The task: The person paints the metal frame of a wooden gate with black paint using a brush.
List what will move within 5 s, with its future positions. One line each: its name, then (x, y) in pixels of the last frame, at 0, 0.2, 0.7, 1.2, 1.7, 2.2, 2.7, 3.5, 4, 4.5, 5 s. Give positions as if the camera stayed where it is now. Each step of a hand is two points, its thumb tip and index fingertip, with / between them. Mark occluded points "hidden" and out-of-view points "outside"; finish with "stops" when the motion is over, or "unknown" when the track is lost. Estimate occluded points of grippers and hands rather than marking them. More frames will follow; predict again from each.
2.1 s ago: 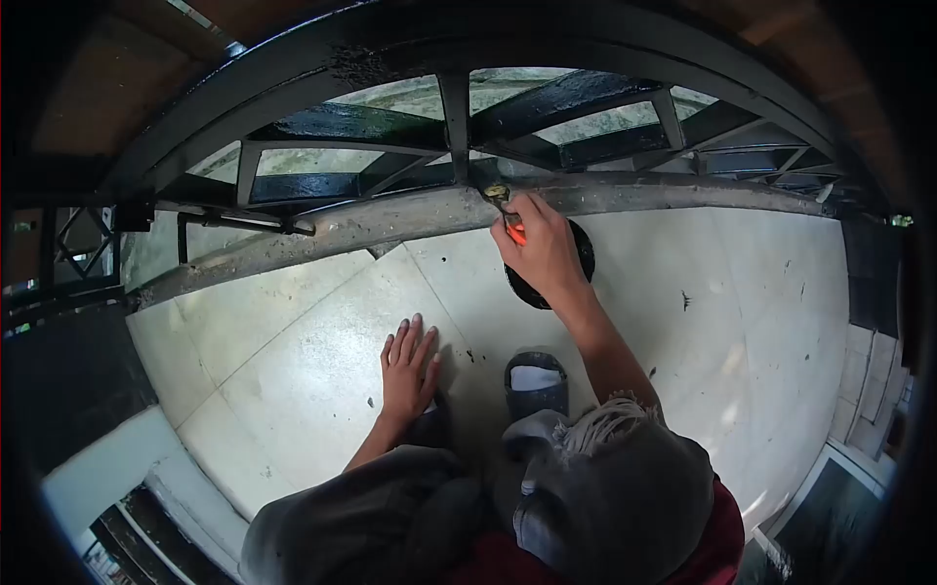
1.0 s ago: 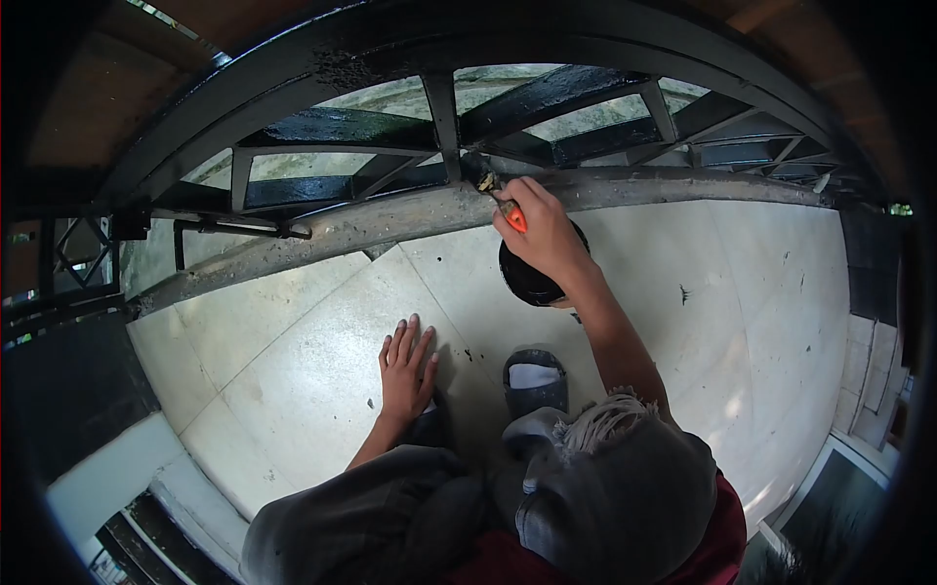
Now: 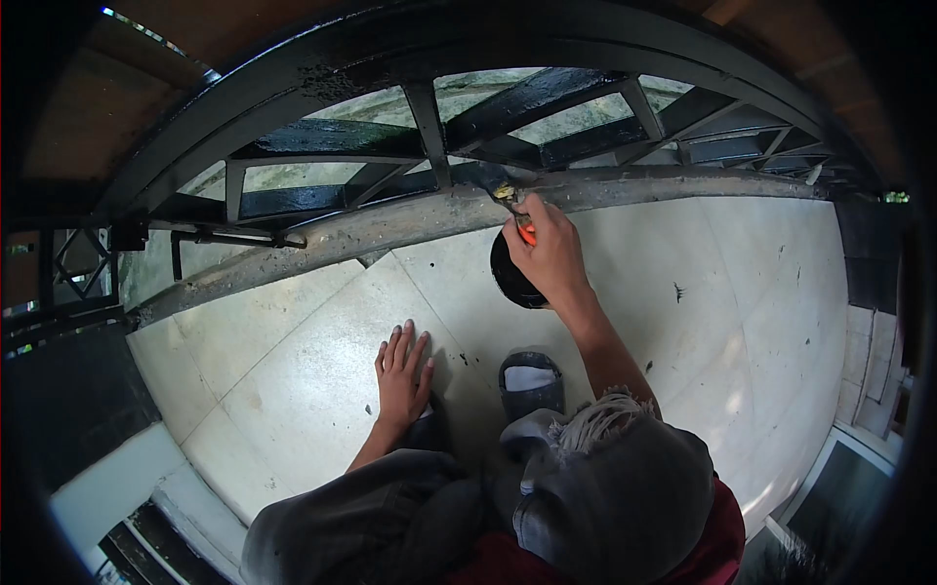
paintbrush with orange handle: (511, 206) (493, 203) (498, 207) (503, 213) (510, 209) (523, 205) (506, 209) (507, 206) (516, 209) (523, 199) (486, 190)
right hand: (512, 219)/(522, 209) (496, 218)/(508, 209) (494, 218)/(507, 215) (497, 223)/(508, 218) (509, 213)/(521, 213) (517, 209)/(529, 210) (506, 218)/(519, 220) (502, 217)/(515, 218) (511, 216)/(525, 223) (513, 220)/(519, 221) (488, 218)/(495, 218)

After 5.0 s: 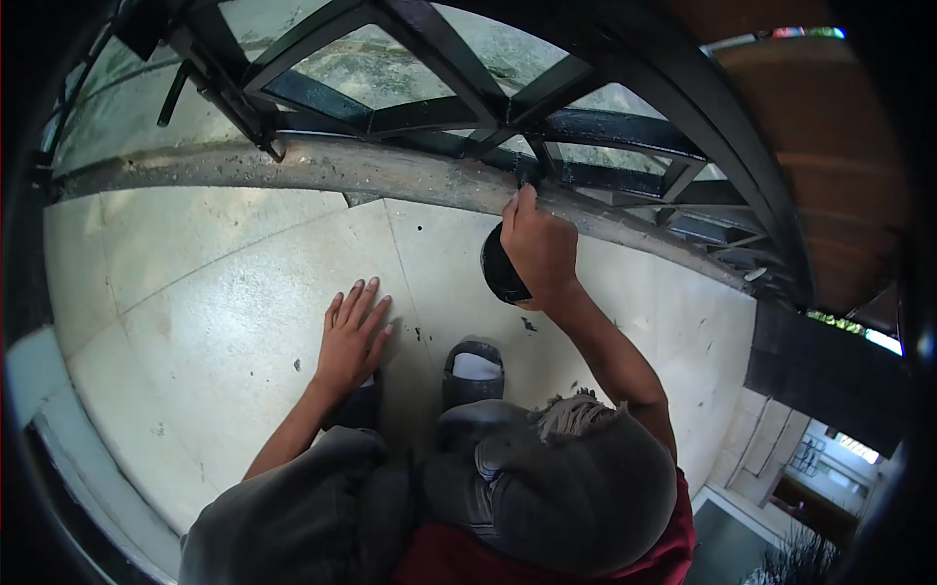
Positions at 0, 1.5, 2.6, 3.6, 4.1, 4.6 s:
paintbrush with orange handle: (526, 180) (510, 163) (522, 201) (527, 198) (538, 187) (520, 186)
right hand: (516, 206)/(523, 209) (500, 190)/(506, 180) (515, 211)/(526, 211) (524, 216)/(535, 211) (527, 204)/(538, 202) (511, 206)/(523, 197)

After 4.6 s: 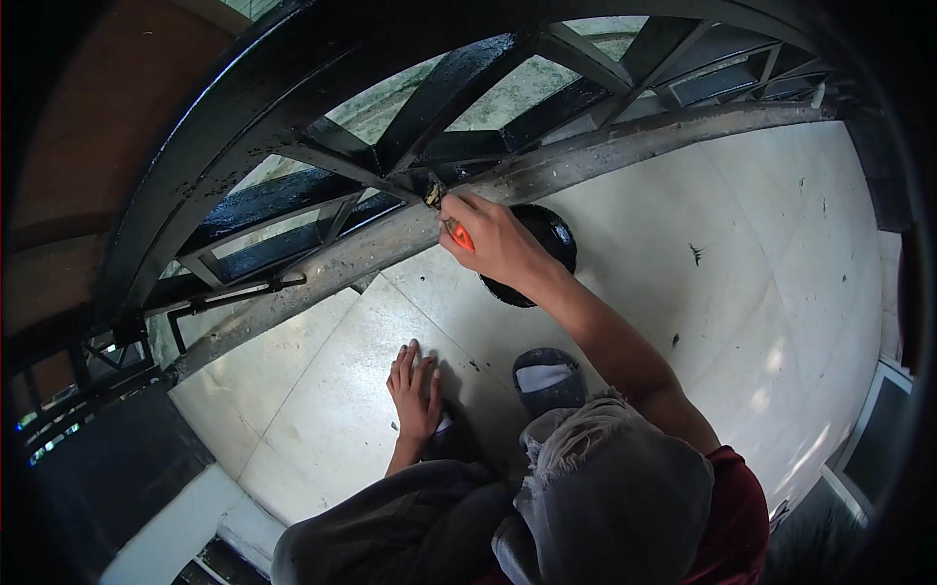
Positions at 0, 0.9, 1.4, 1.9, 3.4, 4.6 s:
paintbrush with orange handle: (442, 209) (463, 203) (469, 206) (472, 219) (473, 192) (481, 195)
right hand: (448, 233)/(451, 217) (455, 210)/(472, 209) (458, 218)/(476, 214) (468, 230)/(483, 224) (480, 186)/(490, 195) (488, 191)/(495, 207)

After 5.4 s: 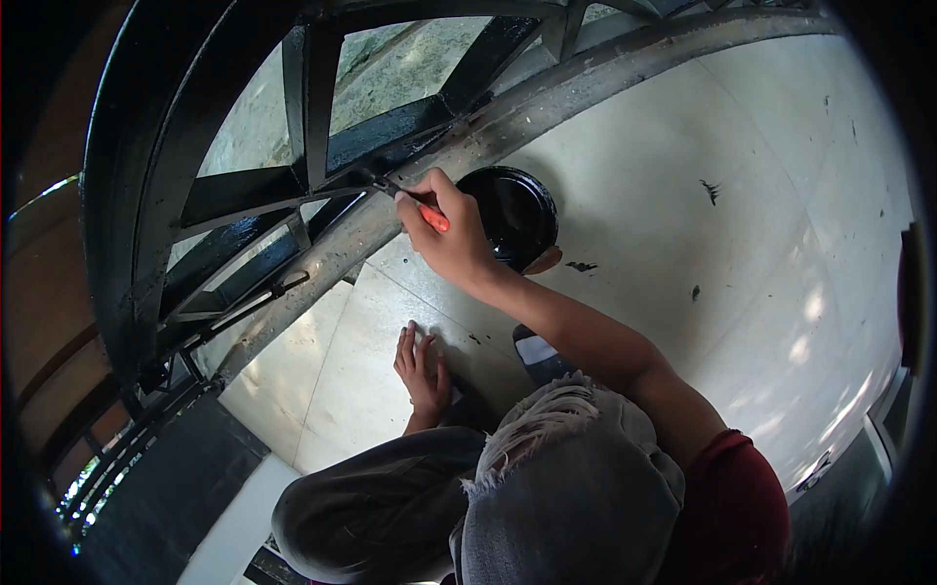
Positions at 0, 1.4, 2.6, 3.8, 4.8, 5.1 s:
paintbrush with orange handle: (401, 196) (396, 205) (403, 244) (391, 228) (372, 242) (354, 236)
right hand: (394, 206)/(411, 203) (388, 218)/(401, 217) (402, 258)/(416, 255) (401, 242)/(407, 232) (367, 261)/(379, 246) (343, 254)/(357, 239)

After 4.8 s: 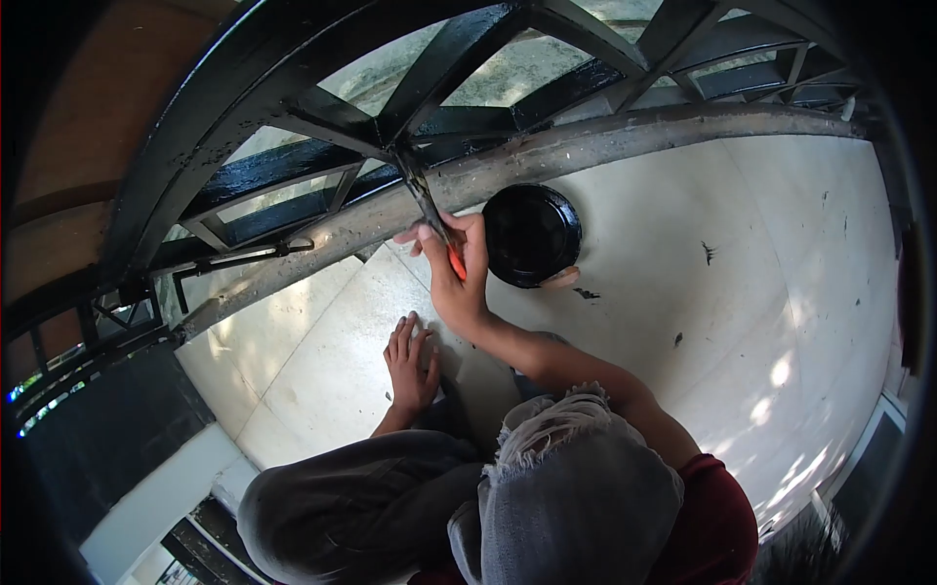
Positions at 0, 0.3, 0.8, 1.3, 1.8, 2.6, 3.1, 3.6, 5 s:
paintbrush with orange handle: (430, 212) (416, 201) (453, 216) (447, 189) (447, 199) (449, 178) (448, 191) (461, 186) (527, 154)
right hand: (422, 228)/(434, 218) (402, 214)/(417, 205) (451, 227)/(462, 225) (453, 187)/(462, 194) (442, 209)/(460, 197) (443, 198)/(457, 185) (442, 208)/(457, 196) (462, 206)/(476, 198) (530, 182)/(537, 169)

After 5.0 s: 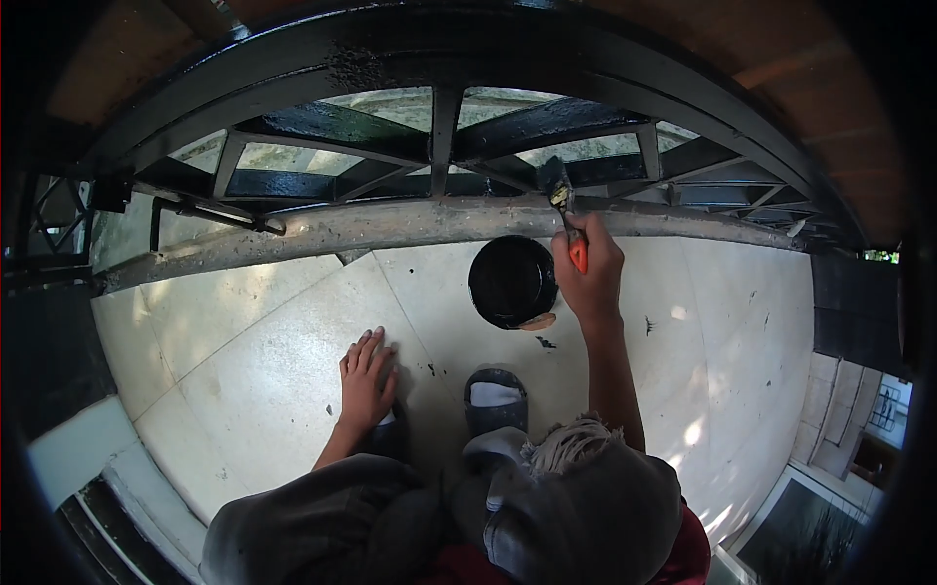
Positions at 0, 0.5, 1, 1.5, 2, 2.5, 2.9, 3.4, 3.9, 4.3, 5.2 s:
paintbrush with orange handle: (565, 214) (567, 278) (554, 290) (547, 294) (539, 291) (542, 277) (544, 279) (577, 286) (580, 280) (612, 253) (606, 220)
right hand: (559, 236)/(569, 228) (573, 280)/(579, 258) (553, 297)/(557, 279) (543, 299)/(548, 282) (554, 300)/(556, 286) (550, 284)/(552, 274) (558, 276)/(556, 271) (606, 285)/(593, 283) (614, 277)/(599, 275) (645, 269)/(632, 262) (617, 226)/(620, 221)

